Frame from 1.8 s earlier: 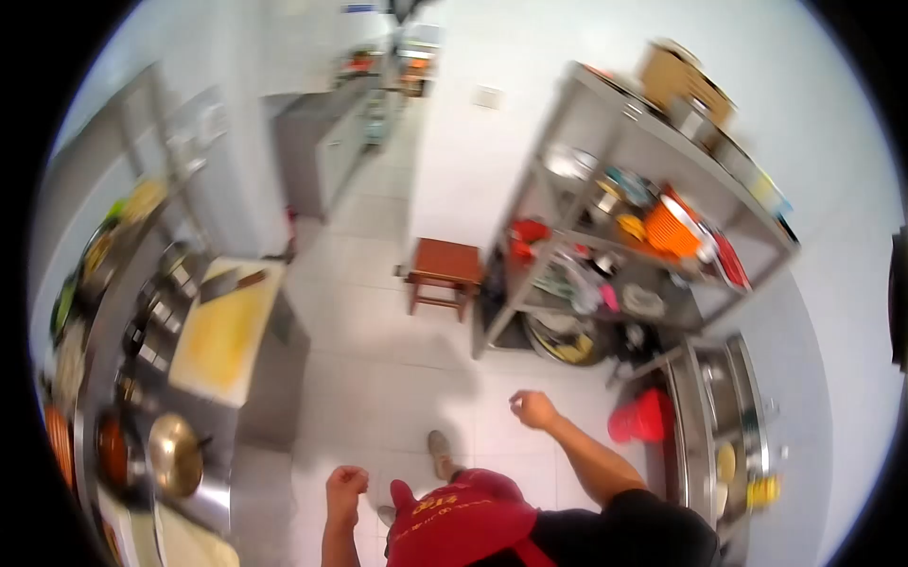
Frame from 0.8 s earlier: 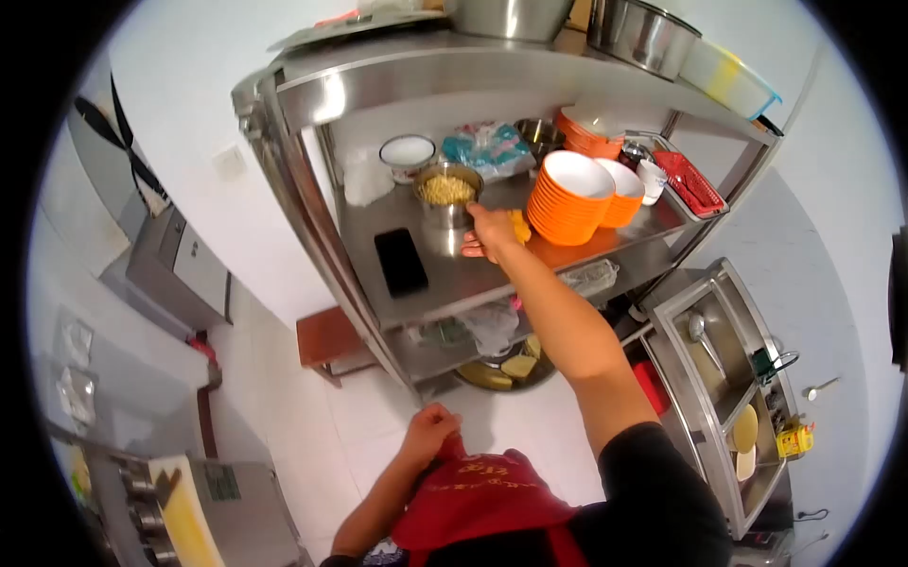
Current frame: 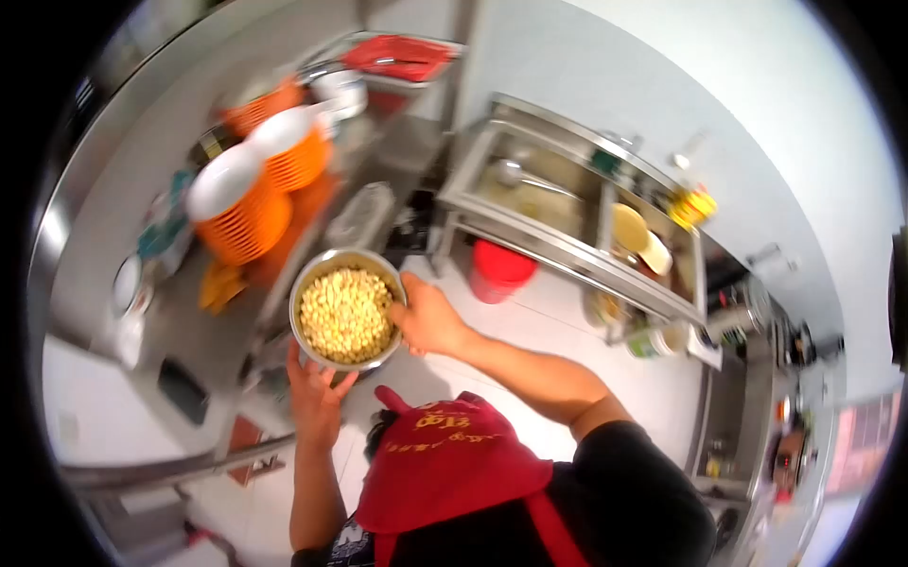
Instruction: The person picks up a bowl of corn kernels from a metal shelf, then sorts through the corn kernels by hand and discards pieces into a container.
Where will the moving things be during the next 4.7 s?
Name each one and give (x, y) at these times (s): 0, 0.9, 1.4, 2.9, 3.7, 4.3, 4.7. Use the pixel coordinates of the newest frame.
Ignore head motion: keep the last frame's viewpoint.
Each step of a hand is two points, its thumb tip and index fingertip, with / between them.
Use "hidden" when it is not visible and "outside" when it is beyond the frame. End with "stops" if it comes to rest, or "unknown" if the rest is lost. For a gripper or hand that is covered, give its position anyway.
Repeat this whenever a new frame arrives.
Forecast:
steel bowl of corn kernels: (349, 310) (717, 291) (727, 283) (763, 281) (753, 277) (757, 278) (765, 278)
left hand: (317, 372)/(297, 336) (700, 292)/(694, 280) (712, 281)/(706, 284) (753, 287)/(749, 283) (746, 282)/(740, 281) (750, 286)/(743, 283) (756, 286)/(751, 281)
right hand: (395, 309)/(394, 296) (722, 315)/(721, 308) (733, 301)/(730, 298) (772, 278)/(770, 277) (746, 303)/(748, 306) (761, 284)/(760, 283) (764, 289)/(763, 284)

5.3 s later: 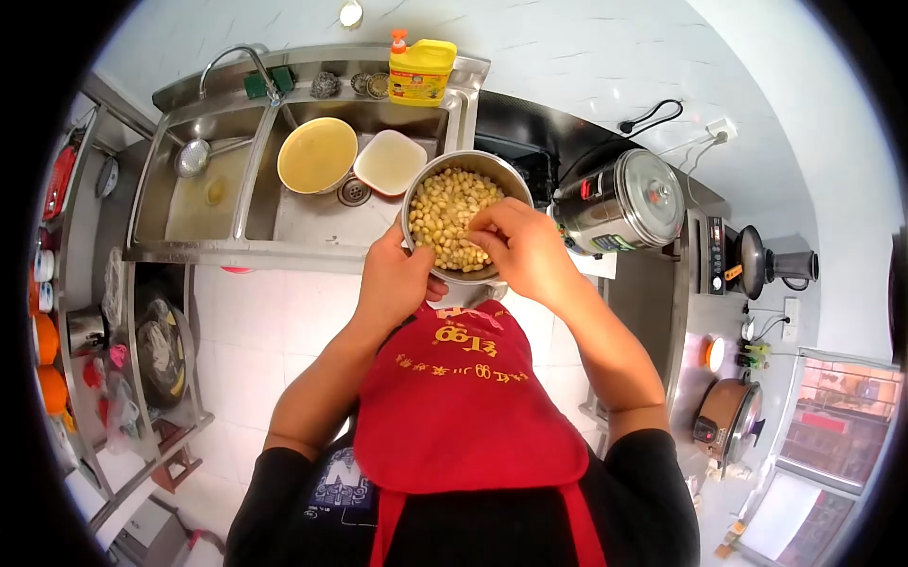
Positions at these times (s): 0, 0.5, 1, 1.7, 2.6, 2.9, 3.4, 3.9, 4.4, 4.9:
steel bowl of corn kernels: (465, 217) (458, 219) (474, 214) (517, 219) (494, 224) (498, 222) (502, 226) (505, 227) (514, 223) (516, 223)
left hand: (427, 248)/(437, 228) (422, 256)/(427, 238) (451, 245)/(449, 227) (493, 239)/(488, 229) (471, 257)/(460, 242) (470, 244)/(463, 233) (477, 264)/(471, 245) (477, 267)/(472, 245) (486, 264)/(468, 231) (489, 263)/(467, 228)
right hand: (477, 236)/(477, 226) (543, 218)/(545, 216) (542, 195)/(525, 197) (557, 218)/(547, 205) (538, 234)/(522, 219) (539, 231)/(523, 212) (557, 211)/(551, 199) (538, 225)/(533, 216) (479, 231)/(481, 216) (493, 228)/(490, 215)

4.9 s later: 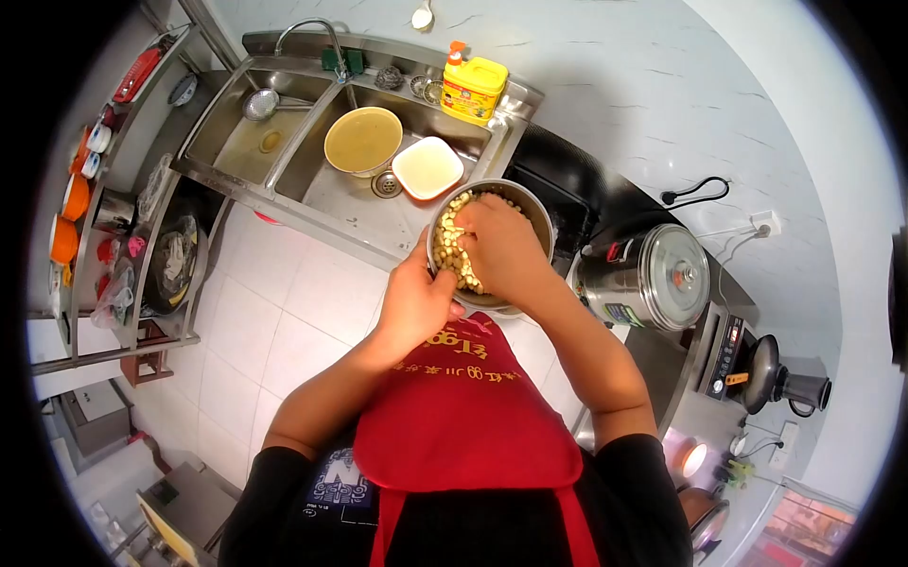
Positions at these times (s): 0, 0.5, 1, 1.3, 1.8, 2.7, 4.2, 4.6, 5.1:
right hand: (463, 240)/(464, 228) (484, 234)/(486, 217) (552, 247)/(554, 236) (559, 269)/(562, 259) (573, 259)/(570, 243) (540, 260)/(539, 247) (590, 269)/(590, 260) stops

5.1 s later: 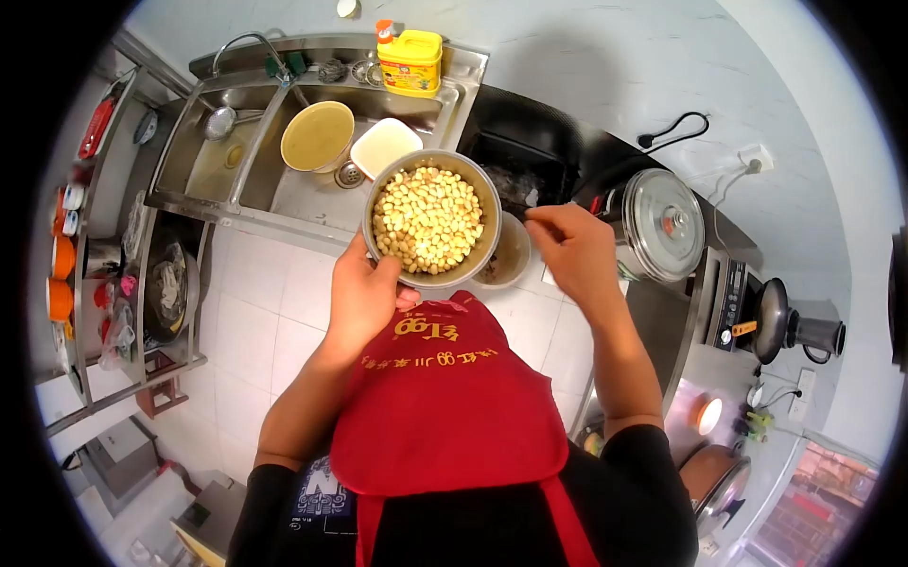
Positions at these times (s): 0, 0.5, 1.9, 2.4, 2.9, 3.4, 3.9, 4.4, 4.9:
right hand: (533, 226)/(533, 218) (483, 224)/(486, 213) (467, 198)/(464, 182) (446, 197)/(430, 186) (464, 218)/(453, 212) (434, 194)/(434, 191) (513, 192)/(512, 184) (551, 210)/(551, 203) (413, 183)/(425, 187)

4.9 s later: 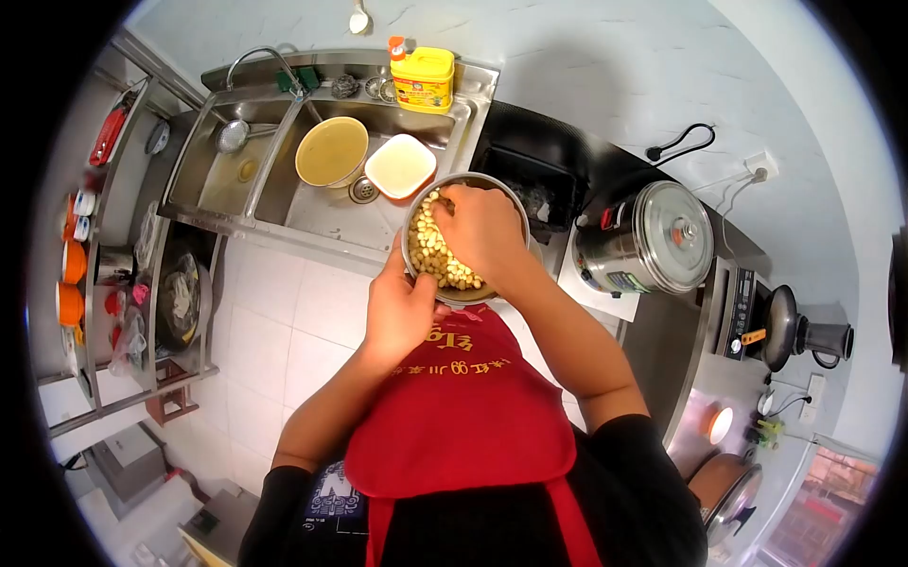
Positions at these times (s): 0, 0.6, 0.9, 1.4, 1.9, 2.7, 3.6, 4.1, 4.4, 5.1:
steel bowl of corn kernels: (465, 238) (458, 235) (460, 235) (449, 235) (447, 229) (436, 229) (436, 228) (443, 235) (442, 236) (438, 227)
left hand: (426, 278)/(414, 235) (423, 274)/(413, 235) (422, 272)/(417, 240) (413, 271)/(407, 238) (408, 266)/(410, 246) (399, 261)/(398, 243) (394, 271)/(392, 238) (404, 280)/(385, 237) (403, 284)/(385, 239) (396, 269)/(395, 234)
right hand: (436, 202)/(448, 206) (438, 226)/(433, 214) (415, 244)/(413, 237) (506, 231)/(503, 228) (553, 251)/(546, 238) (488, 242)/(483, 211) (491, 236)/(496, 206) (406, 211)/(426, 203) (406, 206)/(420, 201) (559, 239)/(557, 233)

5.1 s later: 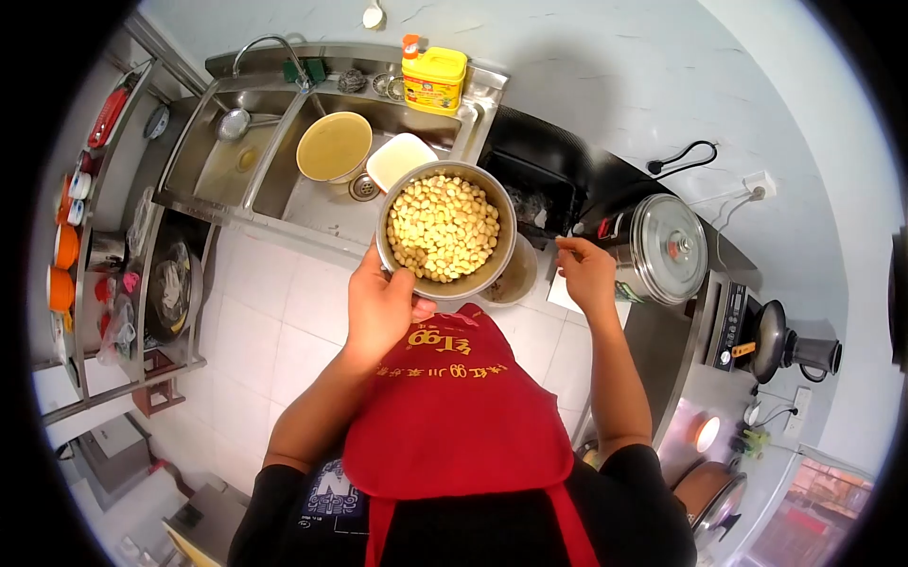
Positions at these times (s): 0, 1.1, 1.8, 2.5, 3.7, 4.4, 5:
steel bowl of corn kernels: (447, 230) (465, 233) (460, 228) (463, 230) (461, 230) (468, 227) (476, 232)
left hand: (404, 270)/(403, 234) (421, 271)/(425, 238) (419, 268)/(414, 227) (420, 269)/(421, 235) (424, 267)/(415, 229) (428, 263)/(423, 228) (436, 272)/(424, 226)
right hand: (562, 247)/(561, 241) (478, 222)/(484, 220) (567, 236)/(570, 226) (478, 239)/(481, 239) (489, 233)/(489, 224) (565, 245)/(574, 245) (467, 267)/(485, 264)

